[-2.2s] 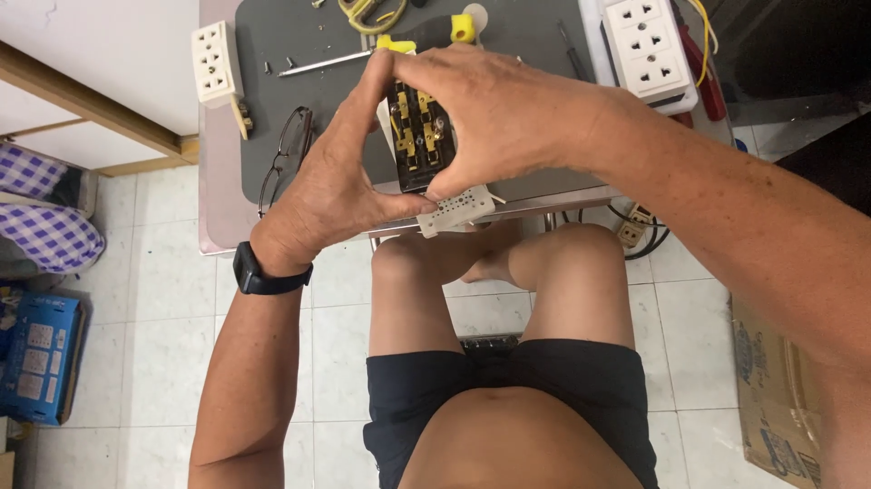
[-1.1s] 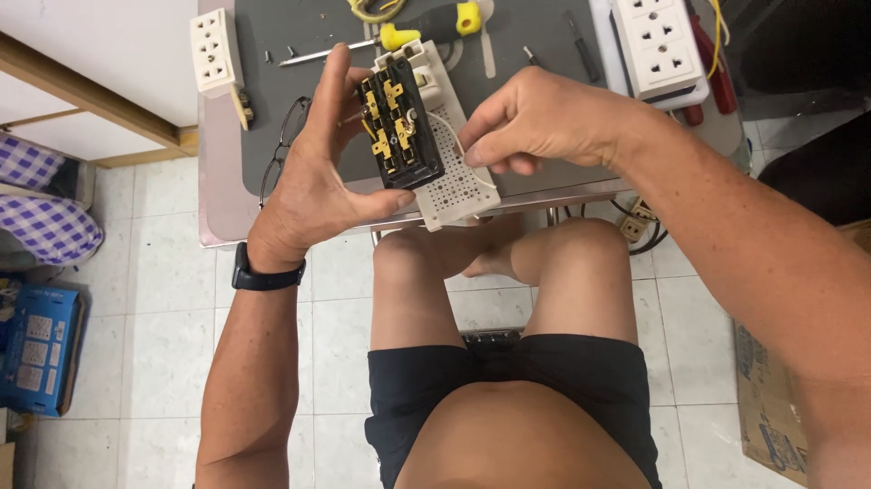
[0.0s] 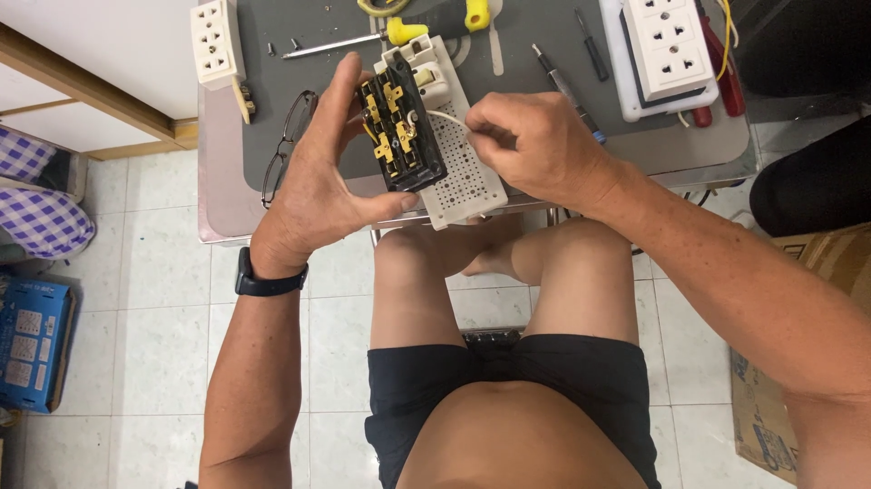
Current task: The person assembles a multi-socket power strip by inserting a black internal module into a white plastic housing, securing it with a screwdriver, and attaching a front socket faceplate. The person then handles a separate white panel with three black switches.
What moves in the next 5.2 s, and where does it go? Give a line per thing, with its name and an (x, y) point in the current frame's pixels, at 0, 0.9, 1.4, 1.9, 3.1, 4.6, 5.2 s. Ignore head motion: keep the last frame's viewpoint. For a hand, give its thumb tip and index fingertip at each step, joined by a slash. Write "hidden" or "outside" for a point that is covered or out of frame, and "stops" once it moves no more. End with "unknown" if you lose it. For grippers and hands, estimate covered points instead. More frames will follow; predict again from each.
black socket module with brass contacts: (401, 126) (412, 136) (421, 120) (428, 101) (424, 115) (427, 172) (438, 182)
white perforated mounting panel with switch: (448, 136) (448, 136) (457, 135) (448, 152) (461, 148) (458, 161) (458, 161)
left hand: (417, 195)/(350, 59) (426, 202)/(372, 68) (431, 178)/(379, 54) (437, 156)/(396, 37) (440, 177)/(377, 61) (438, 243)/(405, 121) (435, 250)/(422, 130)
right hand: (482, 130)/(478, 134) (484, 149)/(485, 154) (495, 185)/(508, 218) (475, 196)/(506, 163) (478, 163)/(468, 140) (477, 188)/(461, 181) (468, 193)/(458, 191)

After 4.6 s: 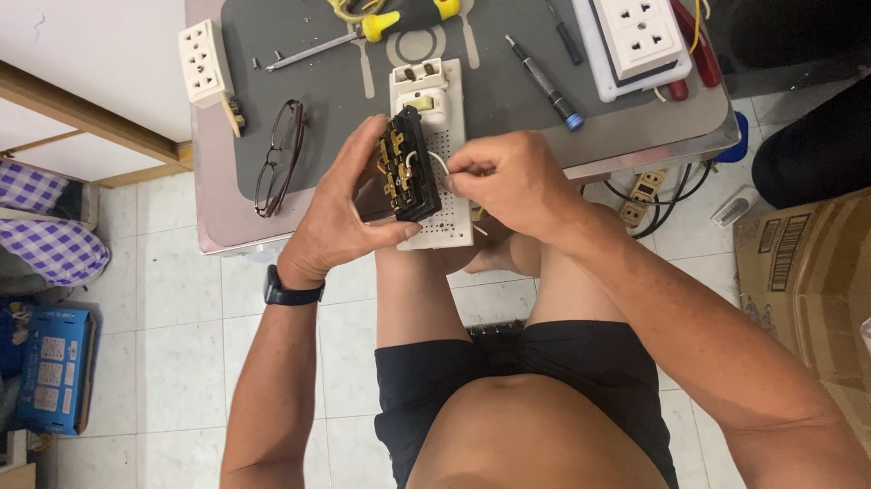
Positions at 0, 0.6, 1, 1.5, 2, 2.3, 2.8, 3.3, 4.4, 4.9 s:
black socket module with brass contacts: (408, 166) (420, 175) (435, 182) (441, 164) (457, 149) (453, 98) (454, 51) (463, 72) (467, 179) (466, 174)
white perforated mounting panel with switch: (435, 152) (435, 152) (435, 152) (452, 149) (473, 131) (479, 113) (479, 70) (492, 87) (463, 137) (459, 131)
left hand: (425, 234)/(383, 118) (423, 242)/(399, 126) (435, 252)/(431, 138) (438, 225)/(426, 121) (458, 209)/(474, 99) (461, 152)/(467, 59) (491, 103)/(452, 20) (502, 134)/(474, 19) (473, 231)/(455, 154) (484, 229)/(456, 174)
right hand: (458, 178)/(442, 172) (451, 184)/(442, 183) (487, 237)/(503, 254) (482, 219)/(464, 237) (515, 146)/(494, 192) (561, 132)/(486, 152) (486, 115)/(477, 135) (494, 168)/(486, 184) (508, 227)/(473, 235) (508, 224)/(474, 242)

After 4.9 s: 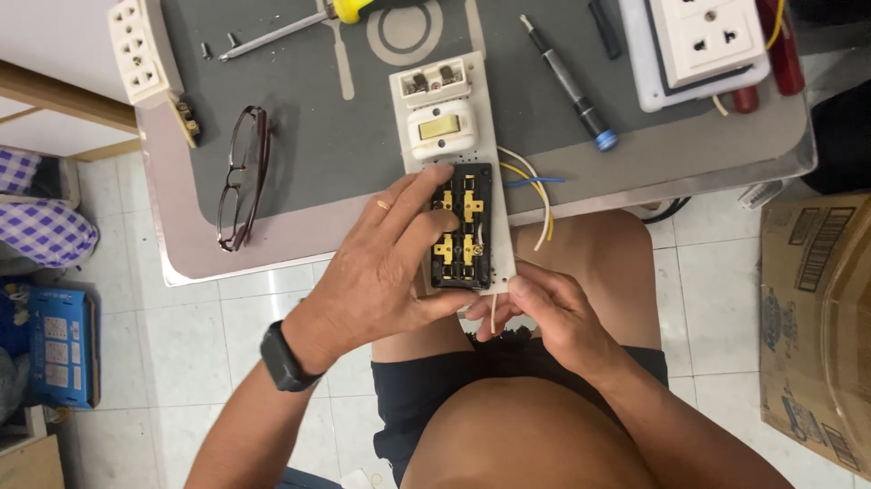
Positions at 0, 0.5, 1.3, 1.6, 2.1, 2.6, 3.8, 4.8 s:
black socket module with brass contacts: (461, 227) (460, 221) (449, 222) (449, 221) (450, 220) (450, 222) (452, 219) (446, 211)
white perforated mounting panel with switch: (453, 166) (443, 165) (444, 168) (443, 167) (441, 169) (438, 169) (434, 159) (433, 158)
left hand: (483, 303)/(450, 225) (500, 283)/(455, 200) (462, 286)/(445, 202) (462, 282)/(447, 207) (465, 281)/(451, 206) (473, 289)/(450, 207) (480, 281)/(456, 202) (467, 271)/(448, 199)
right hand: (514, 280)/(473, 288) (516, 268)/(481, 261) (510, 269)/(470, 258) (508, 269)/(470, 251) (506, 270)/(471, 252) (502, 270)/(469, 261) (503, 268)/(471, 266) (499, 270)/(474, 276)

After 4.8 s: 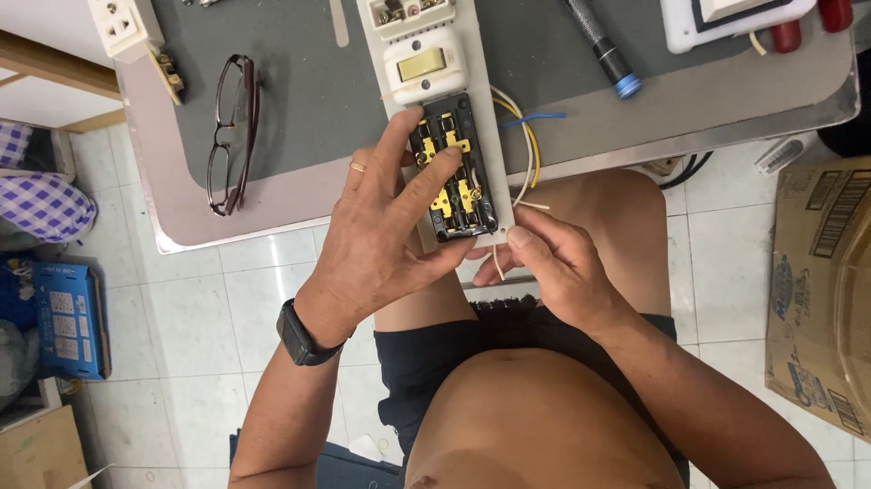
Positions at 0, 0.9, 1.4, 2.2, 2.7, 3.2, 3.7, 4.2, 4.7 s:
black socket module with brass contacts: (453, 167) (449, 169) (446, 167) (420, 142) (392, 143) (431, 127) (444, 134) (450, 128) (455, 128)
white perforated mounting panel with switch: (438, 106) (436, 111) (434, 117) (396, 104) (360, 115) (410, 81) (430, 92) (435, 84) (442, 86)
precision screwdriver with blue cap: (597, 35) (597, 35) (597, 35) (597, 35) (597, 35) (597, 35) (597, 35) (637, 41) (667, 87)
left hand: (475, 233)/(456, 152) (469, 241)/(462, 181) (490, 264)/(458, 181) (453, 230)/(419, 151) (422, 208)/(384, 123) (465, 215)/(438, 137) (473, 220)/(455, 136) (479, 213)/(462, 131) (483, 217)/(467, 132)
right hand: (510, 231)/(482, 239) (508, 232)/(485, 243) (508, 227)/(490, 252) outside outside outside (597, 43)/outside (662, 63)/(658, 33) (712, 67)/(705, 92)

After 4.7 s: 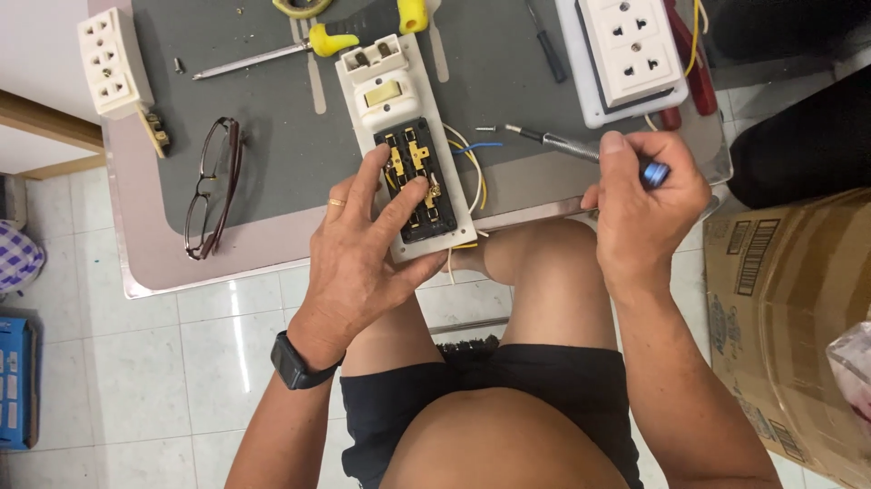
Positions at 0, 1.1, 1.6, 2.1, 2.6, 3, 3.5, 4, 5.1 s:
precision screwdriver with blue cap: (582, 151) (599, 197) (535, 218) (541, 223) (527, 227) (498, 225) (505, 224) (493, 217) (489, 264)
small silver screw: (486, 129) (496, 191) (449, 220) (458, 225) (451, 227) (442, 222) stops
right hand: (612, 137)/(610, 155) (647, 170)/(653, 190) (572, 188)/(580, 210) (572, 200)/(583, 216) (552, 200)/(562, 214) (487, 199)/(488, 207) (477, 200)/(503, 220) (462, 200)/(493, 217) (497, 266)/(506, 273)

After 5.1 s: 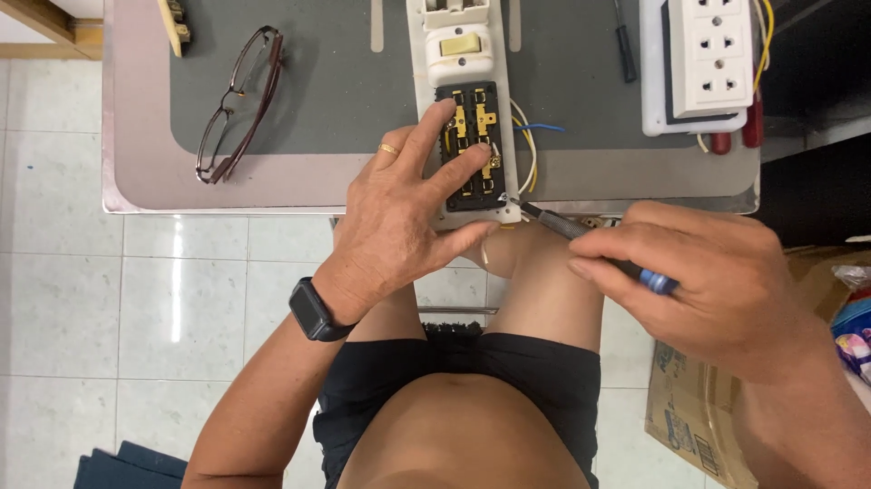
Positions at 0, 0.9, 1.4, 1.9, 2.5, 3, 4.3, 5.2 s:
white perforated mounting panel with switch: (465, 99) (469, 102) (464, 104) (465, 104) (454, 108) (441, 105) (449, 107) (470, 107)
precision screwdriver with blue cap: (588, 242) (583, 207) (548, 178) (551, 202) (524, 201) (516, 195) (516, 197) hidden
left hand: (499, 222)/(484, 155) (495, 219)/(487, 154) (491, 234)/(483, 159) (492, 235)/(483, 157) (488, 231)/(481, 153) (486, 226)/(462, 152) (476, 213)/(472, 157) (480, 224)/(484, 158)
right hand: (575, 247)/(584, 256) (555, 211)/(579, 214) (490, 207)/(605, 174) (558, 219)/(578, 173) (597, 196)/(587, 197) (554, 206)/(583, 212) (606, 187)/(577, 195) (581, 206)/(593, 234)

